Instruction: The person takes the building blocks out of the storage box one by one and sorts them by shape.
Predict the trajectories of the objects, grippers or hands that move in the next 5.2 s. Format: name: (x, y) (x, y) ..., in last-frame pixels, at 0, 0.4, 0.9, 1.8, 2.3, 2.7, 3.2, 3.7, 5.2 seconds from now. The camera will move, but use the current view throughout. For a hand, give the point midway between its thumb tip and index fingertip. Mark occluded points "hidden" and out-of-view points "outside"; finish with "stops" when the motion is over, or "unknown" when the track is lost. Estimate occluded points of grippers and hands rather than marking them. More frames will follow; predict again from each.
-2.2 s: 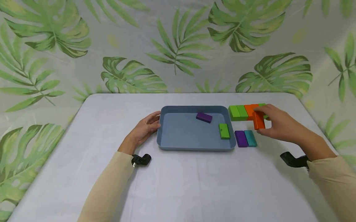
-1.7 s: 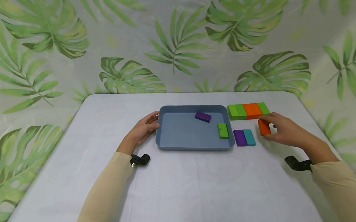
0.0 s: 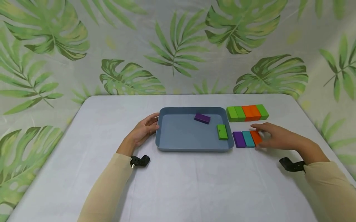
flat purple block: (202, 118) (202, 118) (202, 118) (201, 119) (200, 119) (198, 123) (198, 124) (197, 125) (219, 117)
right hand: (254, 136) (251, 124) (229, 119) (201, 119) (202, 120) (197, 125) (198, 123) (197, 124) (218, 117)

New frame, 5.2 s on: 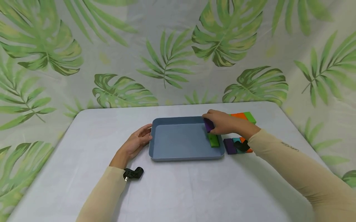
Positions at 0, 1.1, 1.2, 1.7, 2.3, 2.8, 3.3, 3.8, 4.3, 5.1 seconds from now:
flat purple block: (209, 125) (248, 124) (250, 128) (254, 137) (252, 141) stops
right hand: (208, 124) (247, 126) (249, 129) (253, 138) (251, 141) (250, 142) (252, 141) (251, 135) (241, 132) (216, 137)

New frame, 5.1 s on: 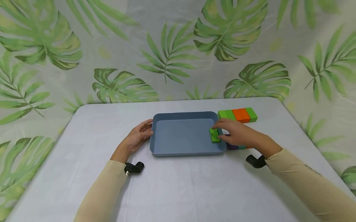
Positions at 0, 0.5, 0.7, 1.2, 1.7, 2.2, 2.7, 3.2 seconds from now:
flat green block: (215, 135) (215, 136) (214, 137) (214, 137) (214, 137) (231, 130) (250, 125) (266, 128)
right hand: (217, 133) (213, 137) (212, 137) (214, 136) (214, 136) (230, 130) (249, 125) (264, 129)

